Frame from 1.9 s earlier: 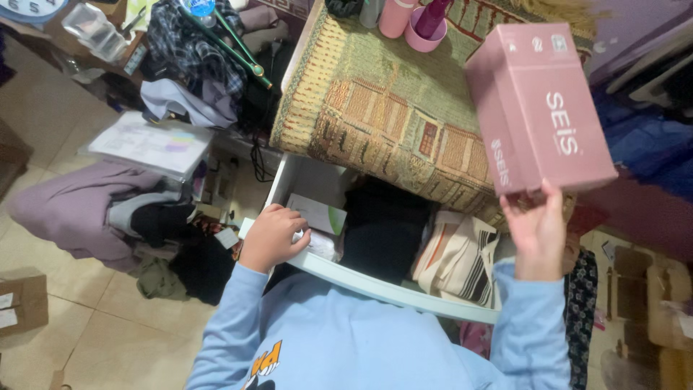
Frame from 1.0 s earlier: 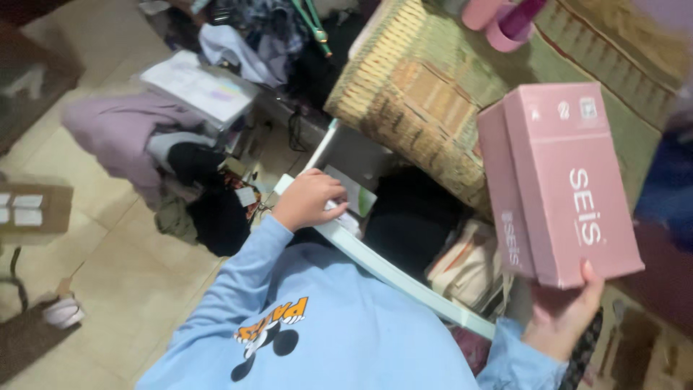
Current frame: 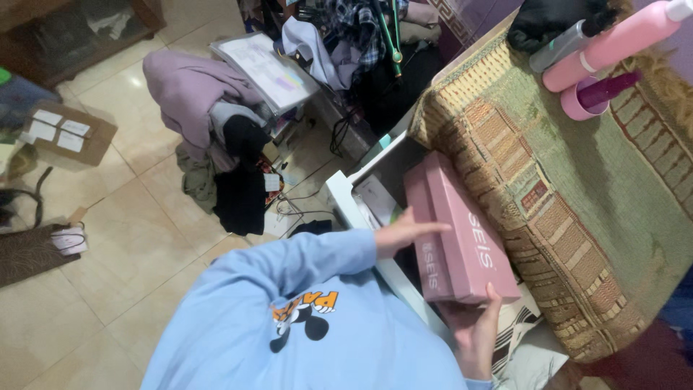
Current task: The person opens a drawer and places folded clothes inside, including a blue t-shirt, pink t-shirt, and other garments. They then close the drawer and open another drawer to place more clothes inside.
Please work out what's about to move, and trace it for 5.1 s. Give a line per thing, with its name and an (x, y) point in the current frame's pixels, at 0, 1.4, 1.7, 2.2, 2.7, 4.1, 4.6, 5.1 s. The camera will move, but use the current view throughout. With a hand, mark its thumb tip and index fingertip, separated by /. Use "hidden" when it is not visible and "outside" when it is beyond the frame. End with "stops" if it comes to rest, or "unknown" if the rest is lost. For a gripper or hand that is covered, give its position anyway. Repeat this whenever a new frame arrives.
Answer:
pink SEIS shoebox: (457, 233) (432, 194) (433, 195) (429, 189) (422, 184) (430, 188) (420, 183) (420, 184)
left hand: (444, 230)/(413, 212) (427, 159)/(426, 166) (413, 187)/(418, 170) (409, 209)/(413, 177) (397, 236)/(385, 220) (389, 232)/(382, 220) stops
right hand: (489, 287)/(481, 275) (454, 210)/(442, 198) (443, 212)/(430, 201) (441, 209)/(427, 200) (438, 206)/(417, 200) (441, 213)/(432, 201) (427, 206)/(436, 196) (421, 200)/(446, 187)

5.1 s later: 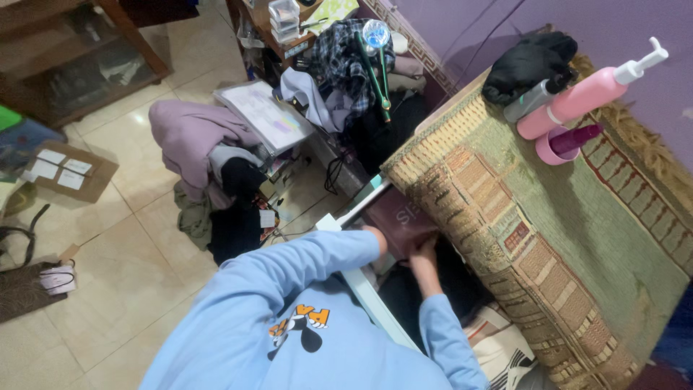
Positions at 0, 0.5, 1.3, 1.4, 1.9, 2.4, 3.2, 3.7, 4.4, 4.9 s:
pink pump bottle: (577, 101) (577, 101) (577, 101) (577, 101) (577, 101) (561, 110) (421, 246) (385, 222) (390, 212) (393, 201)
left hand: (378, 267)/(371, 255) (376, 265)/(369, 252) (374, 260)/(366, 247) (373, 259)/(366, 247) (384, 249)/(371, 237) (376, 246)/(377, 240) (371, 254)/(371, 249) (373, 260)/(365, 256) (389, 255)/(388, 231) (394, 246)/(401, 220)
right hand: (406, 236)/(431, 224) (391, 246)/(397, 226) (395, 245)/(405, 223) (394, 243)/(399, 219) (392, 251)/(396, 235) (577, 110)/(638, 89) (417, 258)/(440, 229) (382, 235)/(389, 202) (391, 230)/(397, 206) (497, 234)/(491, 205)

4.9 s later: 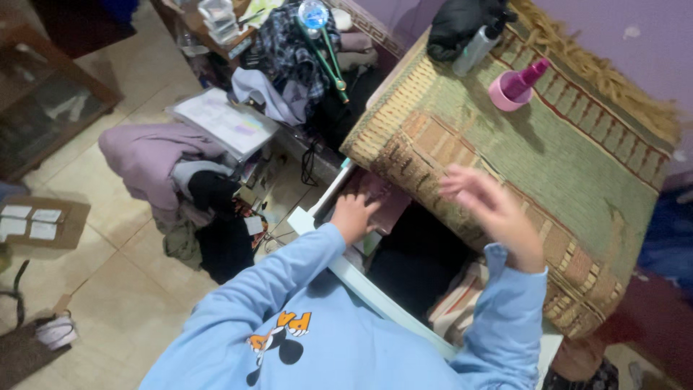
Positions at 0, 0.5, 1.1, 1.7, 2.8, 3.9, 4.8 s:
magenta spray bottle: (525, 78) (525, 78) (507, 102) (388, 198) hidden hidden hidden
round pink jar: (509, 92) (509, 92) (509, 92) (509, 92) (513, 87) (401, 191) (398, 173)
left hand: (373, 229)/(375, 202) (378, 218)/(366, 210) (378, 215)/(367, 207) (367, 203)/(374, 182) (376, 207)/(379, 179) (370, 206)/(375, 186) (372, 198)/(379, 177)
right hand: (459, 197)/(449, 169) (526, 111)/(554, 93) (486, 106)/(522, 94) (380, 207)/(385, 192) (495, 97)/(524, 77) (398, 199)/(407, 187) (477, 44)/(529, 13)

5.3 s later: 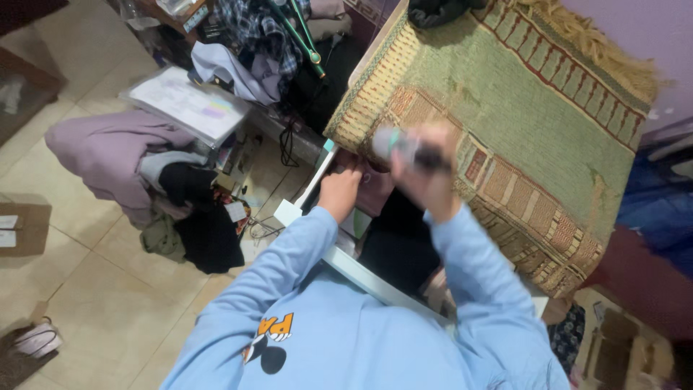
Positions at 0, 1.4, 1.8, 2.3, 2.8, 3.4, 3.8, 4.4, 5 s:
grey bottle with black cap: (406, 149) (374, 170) (370, 175) (365, 178) (363, 174) (363, 174) (363, 174) hidden hidden
white plastic drawer: (401, 247) (401, 247) (401, 247) (401, 247) (401, 247) (404, 261) (405, 255) (418, 246) (431, 241)
left hand: (351, 182)/(356, 173) (362, 197)/(359, 187) (362, 197)/(361, 181) (360, 200)/(356, 187) (361, 196)/(356, 186) (347, 255)/(335, 250) (347, 256)/(332, 252) (360, 227)/(344, 230) (371, 224)/(358, 226)
right hand: (397, 152)/(417, 142) (378, 171)/(382, 156) (374, 187)/(376, 165) (383, 184)/(387, 168) (387, 197)/(400, 173) (419, 289)/(423, 275) (438, 302)/(435, 310) (452, 288)/(449, 297) (456, 288)/(454, 294)

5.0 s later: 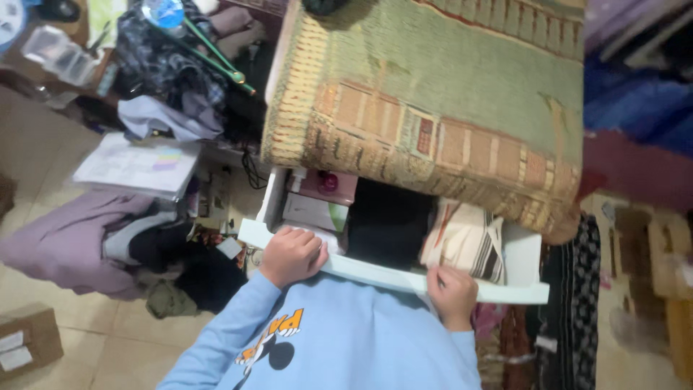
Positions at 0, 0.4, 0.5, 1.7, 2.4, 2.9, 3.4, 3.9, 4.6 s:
white plastic drawer: (388, 236) (394, 232) (396, 232) (400, 203) (399, 218) (398, 206) (398, 206) (398, 208) (393, 182)
green woven prayer mat: (428, 97) (428, 97) (428, 97) (428, 97) (428, 97) (425, 90) (430, 82) (433, 90) (432, 94)
left hand: (325, 243)/(313, 250) (316, 238)/(303, 245) (309, 233)/(296, 242) (316, 177)/(314, 171) (325, 174)/(355, 126) (309, 126)/(310, 120) (347, 97)/(350, 75) (325, 166)/(321, 92) (296, 166)/(335, 106)
right hand: (434, 267)/(435, 273) (476, 266)/(473, 276) (479, 267)/(476, 276) (477, 209)/(485, 212) (490, 208)/(514, 207) (567, 198)/(553, 201) (545, 159)/(578, 135) (497, 217)/(537, 168) (500, 200)/(555, 164)

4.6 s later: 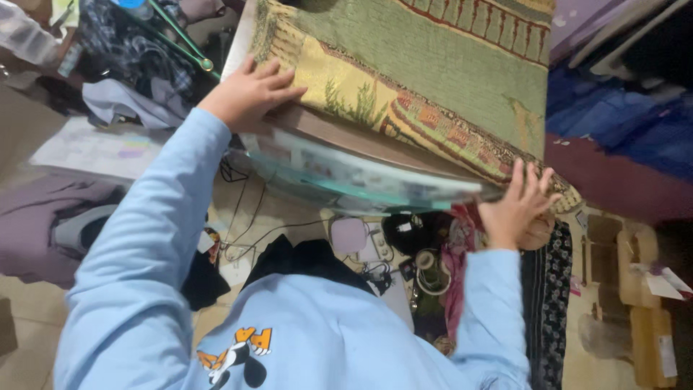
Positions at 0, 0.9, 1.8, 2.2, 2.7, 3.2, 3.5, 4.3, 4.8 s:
teal-fronted drawer: (357, 197) (357, 197) (345, 177) (346, 194) (337, 227) (337, 232) (336, 232) (332, 242) (332, 242)
folded mauve shirt: hidden hidden hidden (299, 213) (299, 213) (299, 213) (299, 213) (294, 227) (299, 230)
left hand: (264, 144)/(305, 85) (240, 146)/(204, 118) (261, 145)/(250, 124) (255, 166)/(246, 152) (238, 236)/(229, 224) (281, 266)/(284, 246) (277, 264)/(279, 249) (282, 246)/(248, 222) (280, 226)/(263, 215)
right hand: (469, 193)/(522, 159) (429, 220)/(443, 209) (426, 195)/(445, 177) (423, 214)/(444, 199) (418, 272)/(440, 254) (370, 285)/(383, 268) (367, 285)/(378, 273) (305, 253)/(326, 236) (311, 242)/(318, 233)

